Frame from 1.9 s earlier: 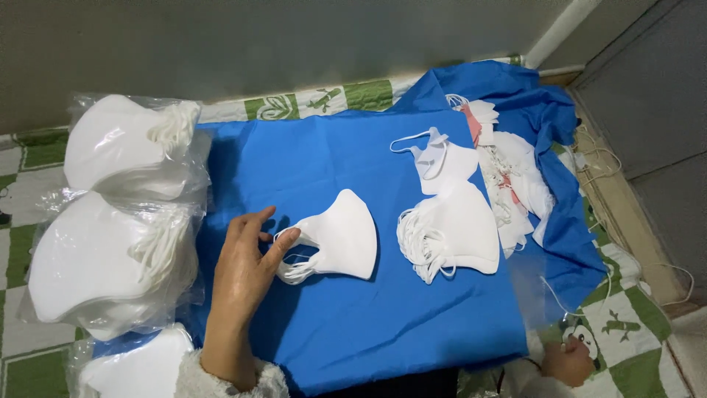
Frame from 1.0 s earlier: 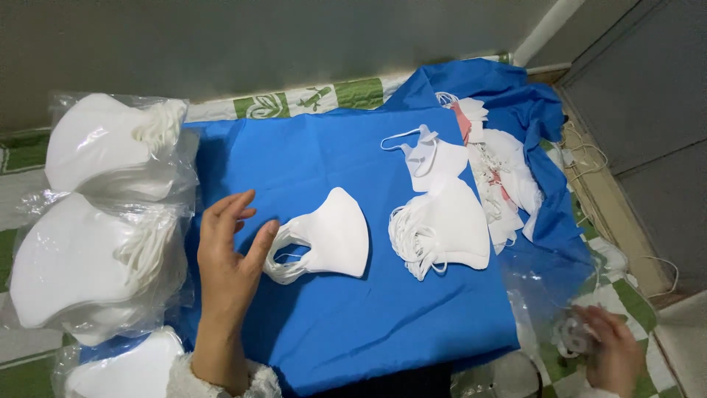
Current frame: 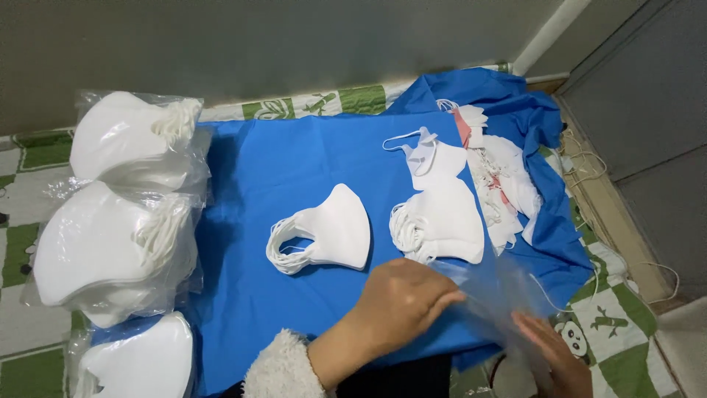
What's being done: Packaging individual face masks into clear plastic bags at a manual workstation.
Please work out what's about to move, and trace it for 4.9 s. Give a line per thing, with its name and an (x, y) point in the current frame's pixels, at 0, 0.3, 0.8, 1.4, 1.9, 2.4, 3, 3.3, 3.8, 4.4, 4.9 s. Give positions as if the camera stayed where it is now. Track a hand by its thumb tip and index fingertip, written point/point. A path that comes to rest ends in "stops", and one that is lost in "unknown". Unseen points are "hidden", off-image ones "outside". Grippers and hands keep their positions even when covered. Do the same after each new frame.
clear plastic bag: (486, 296) (493, 303) (415, 278) (425, 295) (349, 125) (292, 148) (297, 143) (299, 141) (299, 140) (299, 142) (296, 154)
clear plastic bag: (510, 315) (525, 334) (544, 325) (539, 310) (534, 294) stops
left hand: (461, 294)/(450, 292) (445, 276)/(442, 286) (361, 227)/(369, 235) (376, 250)/(365, 248) (319, 218)/(306, 181) (284, 190)/(285, 187) (290, 191)/(288, 190) (290, 192)/(287, 188) (282, 186)/(299, 192) (292, 184)/(303, 164) (295, 192)/(298, 177)
right hand: (526, 359)/(516, 324) (557, 358)/(551, 350) (572, 358)/(566, 346) (481, 311)/(488, 237) (395, 160)/(397, 137) (348, 172)/(348, 146) (344, 180)/(342, 175) (345, 179)/(349, 177) (352, 173)/(355, 166) (337, 223)/(369, 192) (331, 238)/(355, 215)

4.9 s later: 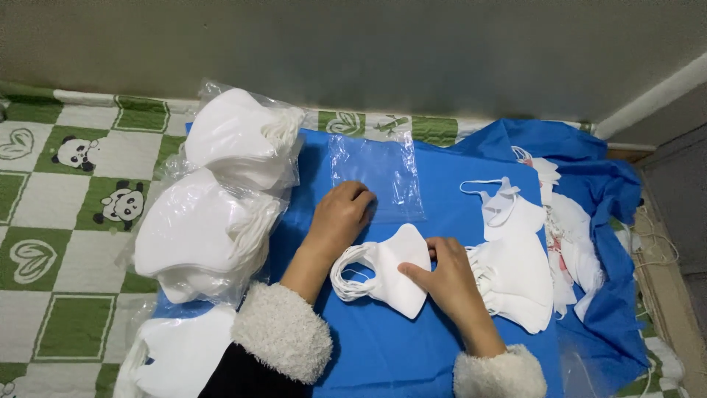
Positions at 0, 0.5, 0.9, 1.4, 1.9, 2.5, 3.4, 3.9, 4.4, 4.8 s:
stack of white face masks: (388, 269) (385, 250) (387, 249) (389, 244) (385, 241) (391, 223) (398, 212) stops
left hand: (365, 210)/(373, 198) (371, 216)/(374, 211) (375, 207)/(377, 202) (381, 221)/(381, 215) (378, 219)/(379, 213) (361, 208)/(365, 204) (369, 216)/(379, 210) (371, 220)/(350, 235) (358, 236)/(345, 239) (355, 225)/(346, 230)
right hand: (399, 269)/(423, 248) (392, 239)/(406, 210) (394, 244)/(406, 216) (397, 240)/(404, 223) (400, 283)/(390, 238) (396, 247)/(377, 213) (386, 227)/(400, 221) (380, 225)/(395, 215) (383, 226)/(359, 200) (385, 224)/(359, 197)

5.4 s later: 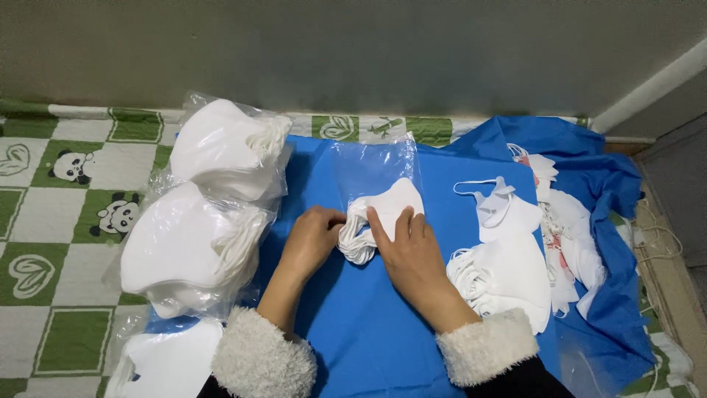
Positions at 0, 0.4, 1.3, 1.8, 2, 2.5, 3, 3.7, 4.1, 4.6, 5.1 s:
stack of white face masks: (383, 218) (387, 215) (389, 210) (388, 209) (386, 204) (385, 196) (385, 205) (399, 235) (399, 226) stops
clear plastic bag: (377, 180) (384, 179) (387, 180) (385, 180) (381, 180) (370, 177) (374, 187) (384, 211) (384, 208) (380, 204) (387, 209)
left hand: (339, 229)/(344, 219) (346, 226)/(352, 215) (355, 223)/(355, 215) (347, 217)/(350, 216) (347, 222)/(346, 207) (342, 230)/(337, 180) (348, 242)/(366, 200) (394, 273)/(408, 229) (400, 255)/(409, 224) (386, 256)/(395, 226) (391, 258)/(407, 235)
right hand: (391, 234)/(370, 206) (396, 229)/(375, 202) (394, 224)/(379, 191) (390, 221)/(377, 191) (385, 216)/(374, 184) (396, 212)/(387, 177) (392, 230)/(407, 197) (399, 305)/(394, 276) (395, 300)/(396, 277) (395, 289)/(396, 254) (391, 293)/(393, 271)

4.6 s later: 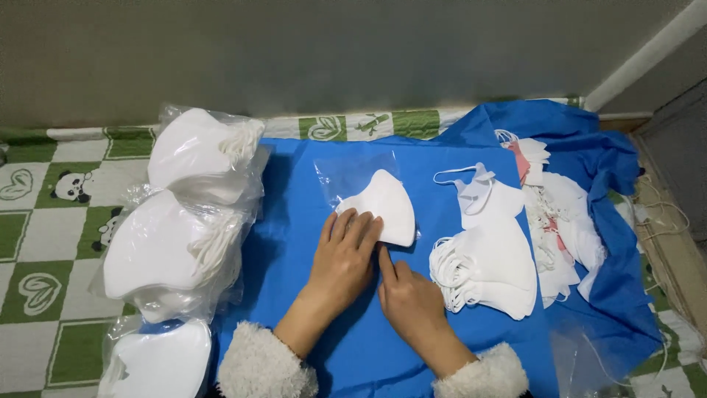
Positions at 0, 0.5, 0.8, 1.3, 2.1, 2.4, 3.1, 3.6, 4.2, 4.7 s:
stack of white face masks: (378, 210) (380, 214) (383, 205) (383, 207) (391, 211) (391, 212) (389, 215) (390, 217) (383, 212) (384, 212)
clear plastic bag: (365, 199) (372, 204) (377, 204) (380, 209) (389, 214) (390, 215) (386, 216) (387, 221) (381, 215) (382, 215)
left hand: (373, 249)/(378, 219) (377, 251)/(389, 227) (390, 233)/(398, 222) (349, 245)/(346, 224) (352, 237)/(352, 231) (361, 238)/(353, 213) (359, 238)/(376, 215) (373, 242)/(377, 228) (344, 238)/(344, 237) (357, 241)/(369, 233)
right hand: (387, 282)/(385, 247) (384, 286)/(385, 265) (384, 287)/(384, 266) (386, 288)/(381, 253) (380, 283)/(373, 253) (387, 286)/(372, 256) (392, 289)/(374, 265) (413, 263)/(418, 237) (421, 253)/(411, 234) (426, 251)/(415, 232)

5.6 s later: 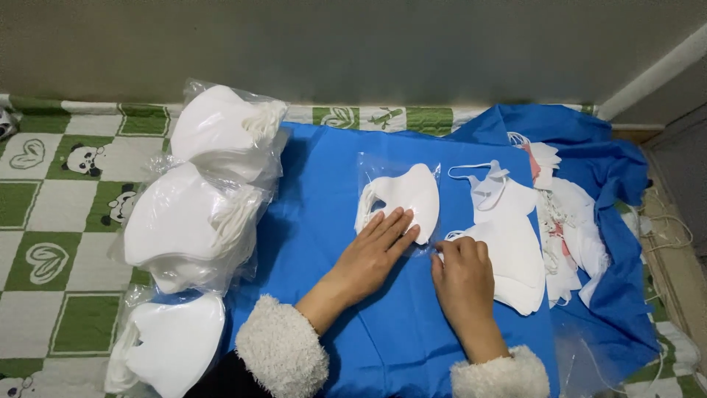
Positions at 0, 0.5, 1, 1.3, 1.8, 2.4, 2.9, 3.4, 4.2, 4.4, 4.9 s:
left hand: (400, 255)/(417, 224) (402, 262)/(404, 247) (397, 270)/(392, 265) (396, 262)/(392, 259) (375, 259)/(372, 262) (364, 249)/(369, 232) (370, 252)/(375, 239) (371, 242)/(371, 239) (372, 225)/(357, 232) (370, 224)/(354, 232) (372, 233)/(359, 213)
right hand: (435, 256)/(439, 244) (436, 270)/(433, 264) (431, 282)/(430, 277) (430, 284)/(421, 262) (432, 285)/(422, 258) (434, 281)/(425, 256) (426, 285)/(424, 276) (439, 259)/(431, 253) (443, 241)/(438, 241) (440, 242)/(436, 243) (437, 242)/(446, 226)

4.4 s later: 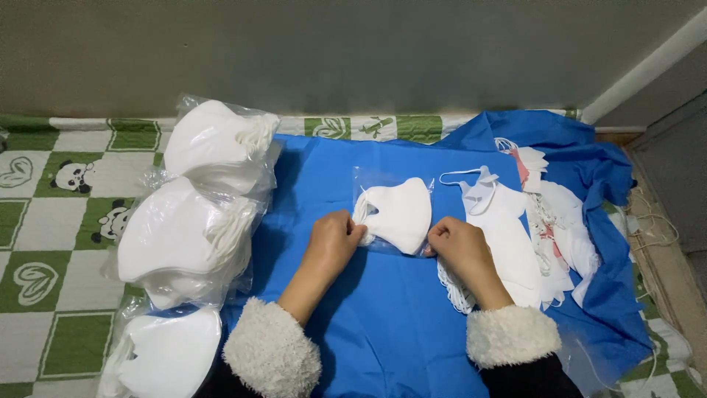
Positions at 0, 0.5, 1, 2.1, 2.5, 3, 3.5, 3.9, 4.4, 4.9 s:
stack of white face masks: (397, 213) (398, 217) (405, 243) (155, 369) (165, 353) stops
clear plastic bag: (393, 211) (394, 215) (402, 240) (155, 369) (165, 350) stops
single white face mask: (492, 198) (492, 198) (492, 198) (492, 198) (492, 198) (492, 198) (502, 180) (430, 264) (392, 244) (394, 238)
left hand: (364, 229)/(348, 238) (366, 237)/(353, 219) (374, 251)/(370, 226) (109, 369)/(100, 348) (197, 388)/(167, 354) (440, 298)/(441, 265) (423, 271)/(406, 228) (413, 268)/(404, 244) (355, 232)/(351, 226) (352, 223)/(347, 204)
right hand: (433, 244)/(429, 245) (430, 244)/(438, 228) (442, 282)/(441, 282) (455, 346)/(452, 334) (517, 328)/(517, 314) (535, 217)/(540, 204) (534, 184)/(539, 178) (452, 237)/(452, 211) (412, 243)/(414, 213) (479, 241)/(482, 219)

